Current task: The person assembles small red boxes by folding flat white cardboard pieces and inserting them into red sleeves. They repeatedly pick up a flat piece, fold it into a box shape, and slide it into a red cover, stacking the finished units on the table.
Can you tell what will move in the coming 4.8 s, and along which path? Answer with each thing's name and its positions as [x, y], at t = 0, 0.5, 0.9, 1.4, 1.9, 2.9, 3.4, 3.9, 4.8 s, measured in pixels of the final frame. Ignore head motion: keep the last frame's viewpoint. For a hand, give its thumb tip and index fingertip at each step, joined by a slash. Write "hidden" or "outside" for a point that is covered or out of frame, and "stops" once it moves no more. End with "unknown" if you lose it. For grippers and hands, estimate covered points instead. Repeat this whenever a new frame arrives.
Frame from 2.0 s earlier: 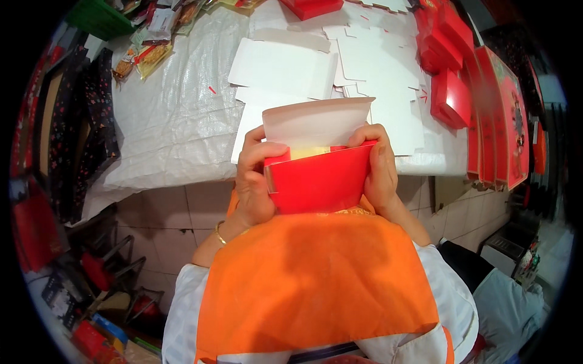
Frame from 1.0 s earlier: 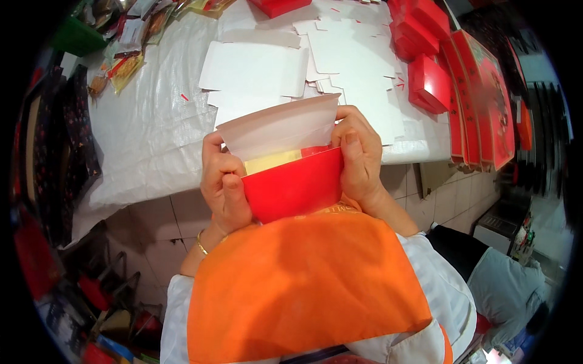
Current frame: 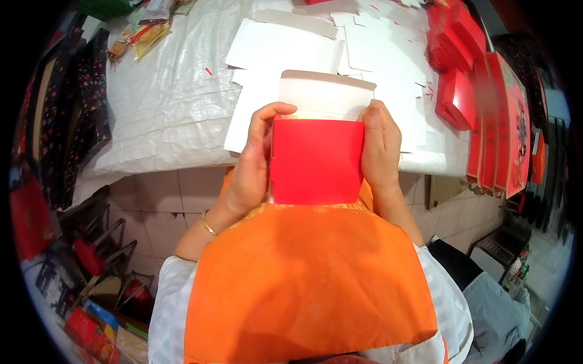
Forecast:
small red cardboard box: [317, 157] [320, 148] [310, 146] [318, 158] [320, 153] [311, 168] [309, 175] [309, 176] [315, 173]
left hand: [262, 129]/[290, 111] [291, 129]/[293, 106] [253, 108]/[289, 114] [274, 127]/[294, 109] [282, 130]/[288, 114] [266, 132]/[261, 114] [262, 130]/[275, 127] [259, 131]/[278, 133] [263, 147]/[292, 137]
right hand: [369, 108]/[361, 122] [363, 112]/[357, 118] [350, 104]/[345, 107] [363, 131]/[356, 101] [359, 129]/[352, 110] [344, 142]/[342, 121] [356, 138]/[344, 127] [360, 137]/[335, 131] [357, 154]/[336, 135]

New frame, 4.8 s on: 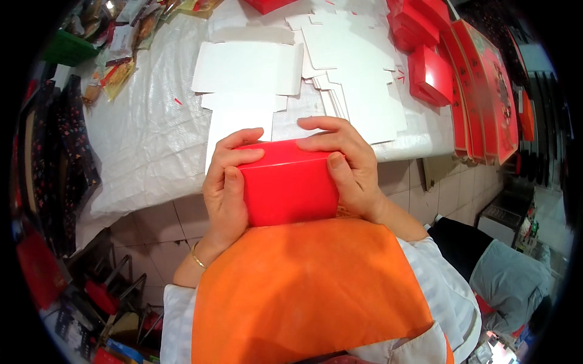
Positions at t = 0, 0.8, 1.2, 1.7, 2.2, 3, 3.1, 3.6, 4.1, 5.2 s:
small red cardboard box: [288, 185] [379, 83] [435, 66] stops
red and white foldable box blank: [246, 82] [246, 82] [246, 82] [246, 95] [249, 93] [227, 83] [225, 94] [243, 103] [258, 150] [243, 118]
left hand: [234, 169]/[261, 153] [309, 90]/[301, 55] [258, 132]/[257, 112] [204, 175]/[217, 148] [224, 173]/[220, 152] [170, 135]/[192, 119] [164, 128]/[195, 111] [214, 131]/[218, 118] [234, 152]/[237, 141] [234, 145]/[233, 130]
right hand: [327, 157]/[304, 142] [406, 97]/[396, 89] [457, 75]/[469, 78] [270, 168]/[248, 136] [255, 178]/[244, 147] [268, 135]/[261, 128] [273, 159]/[262, 158] [297, 37]/outside [281, 114]/[262, 99] [287, 116]/[268, 108]

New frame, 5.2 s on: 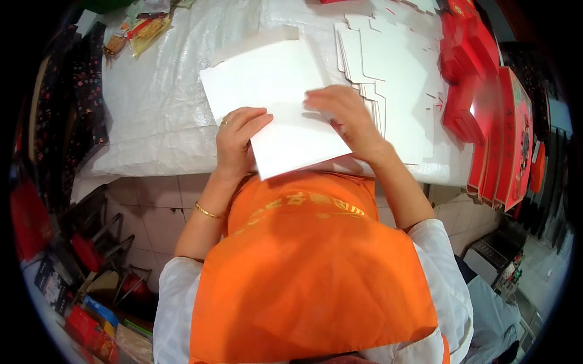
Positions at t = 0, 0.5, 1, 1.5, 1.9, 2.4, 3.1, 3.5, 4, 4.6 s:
red and white foldable box blank: [278, 105] [270, 99] [282, 112] [289, 136] [288, 139] [292, 138] [278, 143] [274, 147] [277, 154] [281, 158]
left hand: [265, 132]/[267, 117] [262, 129]/[250, 118] [263, 131]/[251, 101] [265, 143]/[265, 126] [266, 145]/[268, 136] [282, 147]/[284, 137] [274, 139]/[273, 126] [268, 142]/[266, 126] [276, 148]/[273, 131] [272, 155]/[270, 136]
right hand: [329, 117]/[312, 105] [295, 118]/[303, 104] [303, 128]/[311, 85] [314, 138]/[313, 127] [316, 139]/[314, 136] [312, 56]/[310, 59] [293, 113]/[272, 102] [296, 120]/[275, 109] [296, 129]/[283, 121] [305, 133]/[297, 128]

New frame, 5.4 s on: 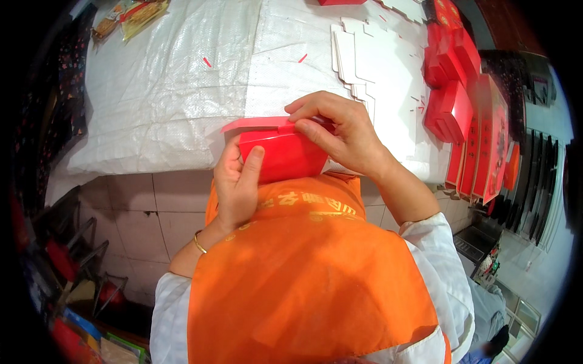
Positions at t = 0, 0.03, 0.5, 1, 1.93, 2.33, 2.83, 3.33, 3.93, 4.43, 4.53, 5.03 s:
red and white foldable box blank: [281, 151] [281, 151] [280, 151] [279, 153] [280, 154] [279, 153] [282, 157] [284, 168] [283, 161] [280, 160] stops
left hand: [257, 148]/[261, 130] [257, 148]/[261, 130] [252, 148]/[259, 133] [254, 149]/[259, 133] [266, 156]/[273, 144] [258, 151]/[270, 144] [269, 164]/[261, 140] [269, 182]/[268, 166] [269, 166]/[266, 149] stops
right hand: [302, 123]/[297, 119] [302, 123]/[298, 119] [301, 123]/[297, 120] [300, 125]/[296, 122] [305, 135]/[305, 133] [303, 139]/[304, 134] [307, 138]/[283, 127] [305, 155]/[273, 145] [303, 137]/[292, 127] [298, 138]/[301, 134] stops

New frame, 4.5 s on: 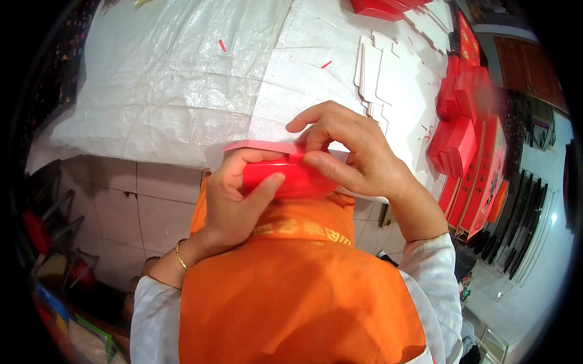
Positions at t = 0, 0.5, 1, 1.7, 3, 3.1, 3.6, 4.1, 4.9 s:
red and white foldable box blank: [288, 174] [285, 174] [286, 175] [286, 174] [298, 177] [297, 175] [306, 173] [320, 132] [357, 66]
left hand: [278, 176]/[275, 159] [275, 179]/[275, 159] [277, 181]/[275, 160] [275, 182]/[273, 161] [274, 170]/[274, 150] [274, 167]/[274, 145] [283, 157]/[282, 138] [320, 75]/[322, 66] [309, 12]/outside
right hand: [311, 155]/[317, 150] [310, 152]/[315, 150] [305, 153]/[314, 146] [304, 154]/[311, 148] [320, 168]/[316, 167] [317, 166]/[315, 165] [327, 161]/[320, 159] [358, 100]/[351, 92] [398, 65]/[399, 52]

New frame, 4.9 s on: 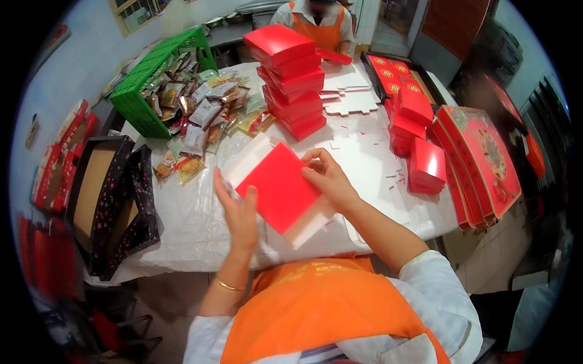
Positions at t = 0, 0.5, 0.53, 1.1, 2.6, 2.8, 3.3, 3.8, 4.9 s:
red and white foldable box blank: [281, 187] [282, 207] [283, 207] [291, 209] [309, 238] [309, 239] [313, 245] [314, 246] [306, 181]
left hand: [247, 182]/[215, 164] [260, 199]/[238, 185] [260, 199]/[238, 185] [269, 203]/[244, 180] [259, 215]/[272, 230] [260, 216]/[269, 222] [272, 228]/[282, 217] [274, 226]/[284, 218] [285, 223]/[276, 208]
right hand: [303, 170]/[303, 162] [305, 185]/[301, 180] [305, 185]/[301, 180] [315, 183]/[307, 162] [332, 199]/[332, 201] [336, 197]/[330, 194] [335, 208]/[327, 203] [341, 209]/[327, 206] [341, 170]/[332, 161]

